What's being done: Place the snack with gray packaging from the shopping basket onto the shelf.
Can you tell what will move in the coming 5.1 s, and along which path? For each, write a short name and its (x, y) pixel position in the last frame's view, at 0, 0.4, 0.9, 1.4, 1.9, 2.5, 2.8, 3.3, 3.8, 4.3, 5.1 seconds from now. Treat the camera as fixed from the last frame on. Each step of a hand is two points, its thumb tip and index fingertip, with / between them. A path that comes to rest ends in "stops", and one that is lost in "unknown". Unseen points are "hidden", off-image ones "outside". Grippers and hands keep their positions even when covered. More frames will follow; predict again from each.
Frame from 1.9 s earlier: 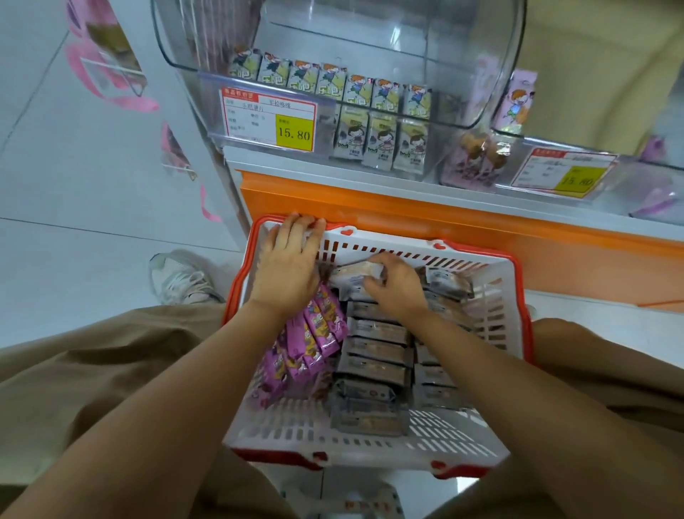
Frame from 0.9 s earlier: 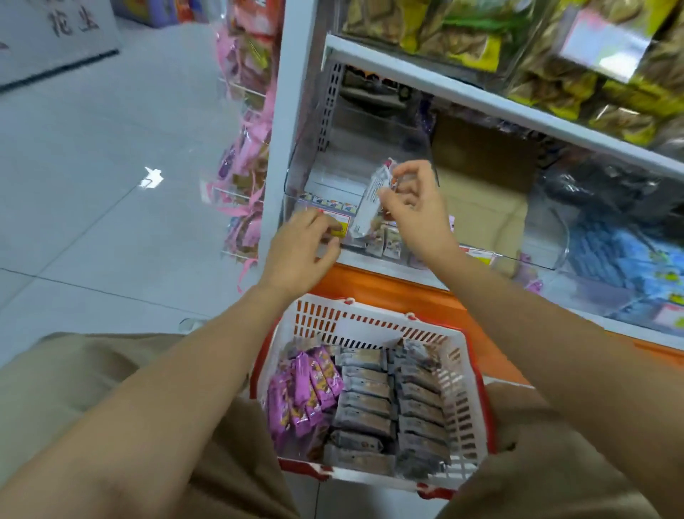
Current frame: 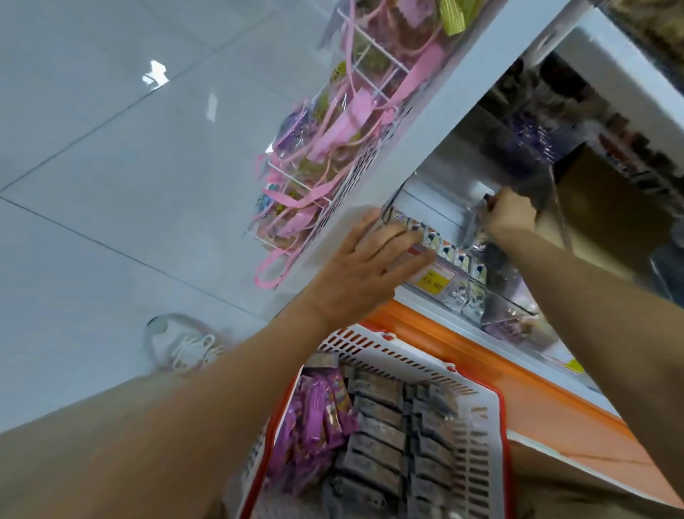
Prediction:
gray snack packet: (377, 387) (377, 387) (377, 387) (377, 387) (377, 387) (392, 383) (417, 368) (457, 314) (502, 213) (460, 212) (467, 224)
left hand: (382, 267)/(425, 242) (382, 261)/(425, 242) (374, 281)/(426, 242) (407, 356)/(430, 327) (370, 366)/(392, 324) (378, 370)/(401, 327) (420, 389)/(431, 358) (482, 386)/(459, 371) (409, 296)/(442, 244) (387, 278)/(439, 244) (385, 291)/(440, 243)
right hand: (484, 206)/(499, 202) (482, 211)/(493, 215) (485, 212)/(485, 220) (484, 333)/(471, 324) (400, 430)/(395, 411) (423, 404)/(419, 388) (455, 380)/(453, 369) (492, 355)/(514, 349) (525, 219)/(543, 204) (469, 207)/(475, 197) (489, 207)/(483, 201)

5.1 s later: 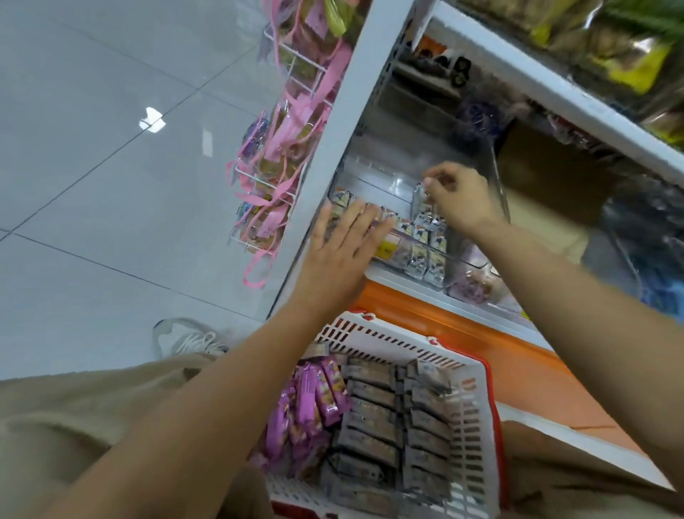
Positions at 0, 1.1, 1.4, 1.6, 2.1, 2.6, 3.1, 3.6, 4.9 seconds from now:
gray snack packet: hidden (422, 389) (417, 375) (408, 361) (404, 315) (425, 208) (408, 190) (408, 194) (409, 199)
left hand: (345, 264)/(382, 213) (359, 351)/(370, 306) (382, 347)/(388, 319) (404, 338)/(408, 350) (399, 317)/(401, 332) (386, 212)/(381, 192) (339, 252)/(373, 209) (339, 245)/(376, 210) (361, 351)/(376, 312)
right hand: (428, 180)/(424, 177) (421, 398)/(417, 382) (423, 361)/(420, 348) (434, 345)/(430, 328) (433, 322)/(426, 299) (440, 238)/(442, 211) (404, 188)/(414, 185) (401, 199)/(413, 203) (419, 425)/(405, 403)

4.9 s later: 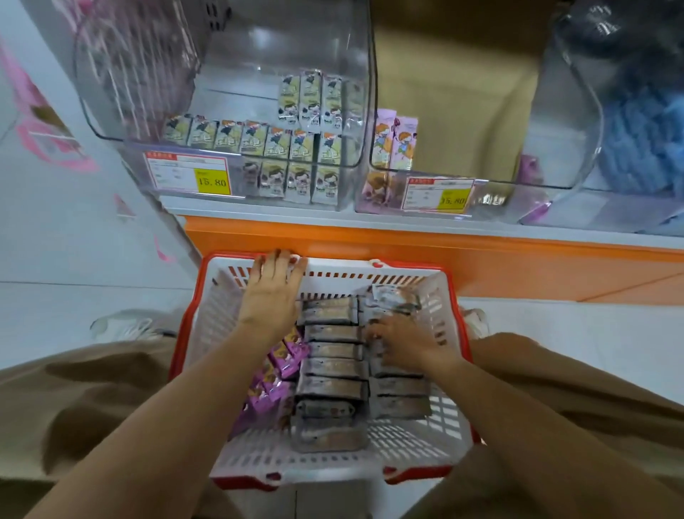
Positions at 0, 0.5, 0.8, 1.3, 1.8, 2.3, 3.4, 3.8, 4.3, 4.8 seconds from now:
gray snack packet: (387, 333) (347, 291) (326, 277) (250, 149) (254, 81) (264, 85) (268, 90) stops
gray snack packet: (393, 296) (393, 296) (393, 296) (393, 296) (393, 296) (393, 296) (387, 296) (384, 295) (367, 298) (320, 269)
left hand: (295, 298)/(301, 252) (317, 271)/(318, 285) (301, 260)/(295, 267) (185, 191)/(177, 146) (188, 211)/(191, 141) (184, 195)/(196, 139) (301, 298)/(308, 255) (308, 298)/(313, 253) (307, 289)/(314, 265) (289, 261)/(292, 263)
right hand: (383, 354)/(366, 335) (368, 291)/(354, 271) (351, 293)/(343, 279) (273, 167)/(261, 147) (244, 68)/(257, 66) (250, 91)/(266, 94) (376, 302)/(372, 294) (390, 307)/(389, 288) (370, 288)/(377, 285) (331, 288)/(342, 271)

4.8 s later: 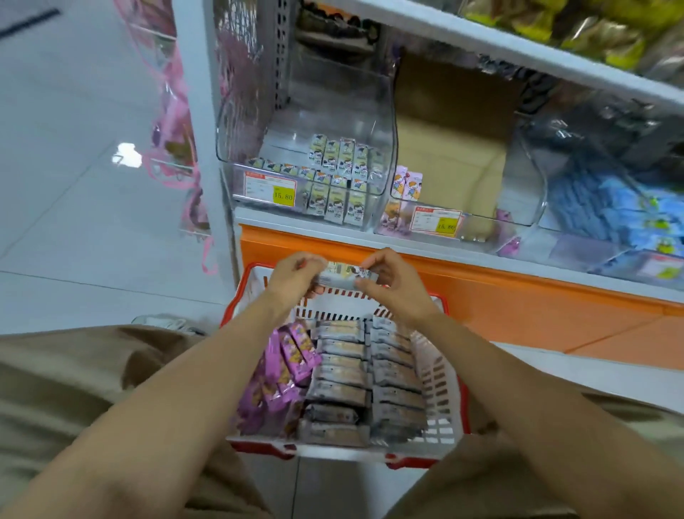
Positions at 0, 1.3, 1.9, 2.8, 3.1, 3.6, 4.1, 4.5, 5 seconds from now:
gray snack packet: (344, 275) (302, 149) stops
gray snack packet: hidden hidden hidden (382, 320) (376, 325) (376, 327) (364, 304) (340, 276) (301, 208)
left hand: (324, 262)/(327, 263) (243, 203)/(261, 164) (248, 214)/(259, 162) (328, 304)/(332, 266) (320, 311)/(328, 274) (320, 309)/(329, 271) (330, 291)/(332, 285) (324, 264)/(323, 263) (289, 195)/(279, 188)
right hand: (356, 281)/(364, 270) (293, 140)/(296, 141) (296, 137)/(297, 133) (385, 326)/(384, 318) (382, 334)/(380, 322) (385, 341)/(378, 329) (377, 296)/(375, 281) (351, 284)/(355, 270) (318, 234)/(311, 213)

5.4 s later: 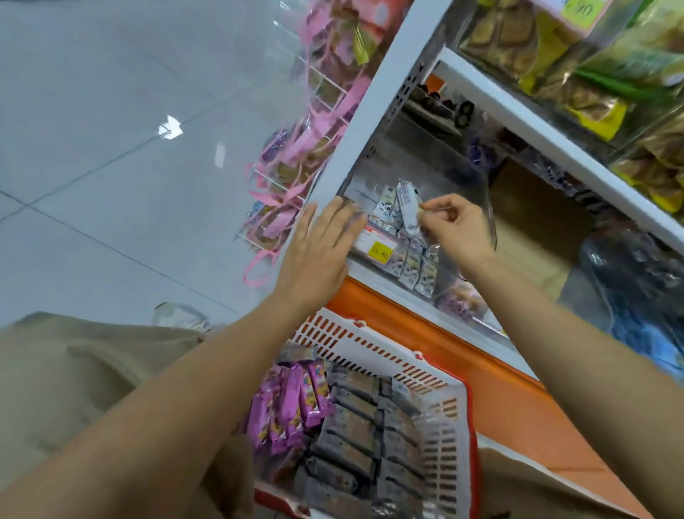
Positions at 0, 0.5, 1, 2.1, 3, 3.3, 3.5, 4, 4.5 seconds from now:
gray snack packet: (408, 208) (380, 196) (377, 196) (364, 191) stops
gray snack packet: hidden hidden hidden (409, 396) (406, 369) (416, 346) (413, 333) (415, 216) (368, 184)
left hand: (338, 259)/(358, 215) (337, 234)/(359, 211) (337, 244)/(359, 214) (358, 360)/(370, 318) (371, 342)/(363, 342) (394, 322)/(391, 331) (398, 304)/(392, 312) (346, 254)/(360, 208) (314, 240)/(358, 212)
right hand: (419, 217)/(424, 212) (379, 186)/(379, 185) (373, 196)/(375, 198) (406, 407)/(403, 398) (420, 374)/(413, 363) (425, 364)/(429, 349) (419, 354)/(426, 341) (423, 226)/(430, 219) (364, 177)/(374, 181)

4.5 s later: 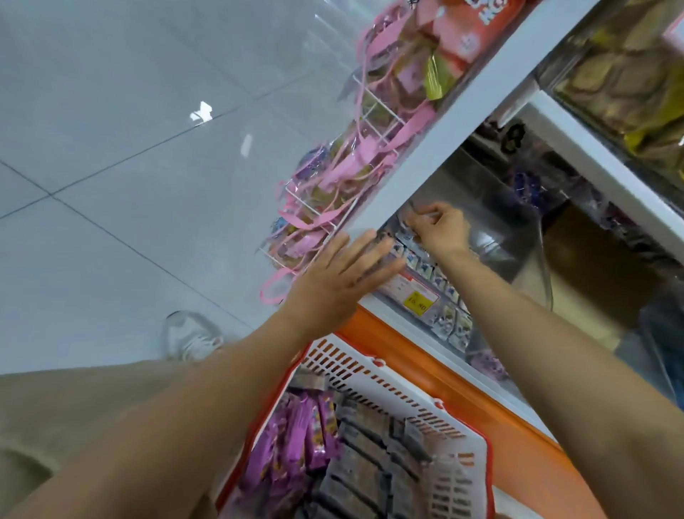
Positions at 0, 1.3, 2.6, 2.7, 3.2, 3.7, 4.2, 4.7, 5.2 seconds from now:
gray snack packet: hidden hidden (432, 430) (445, 421) (457, 390) (488, 274) (475, 261) (479, 259) hidden
left hand: (343, 277)/(397, 255) (379, 375)/(411, 342) (411, 388)/(397, 398) (425, 384)/(420, 402) (461, 351)/(443, 328) (389, 311)/(421, 267) (377, 292)/(420, 266) (381, 290)/(423, 265) (372, 308)/(426, 265)
right hand: (405, 209)/(415, 214) (478, 368)/(472, 364) (455, 442)/(454, 424) (466, 440)/(467, 422) (470, 424)/(481, 418) (493, 283)/(500, 282) (476, 261)/(482, 268) (475, 250)/(489, 273) (473, 279)/(469, 266)

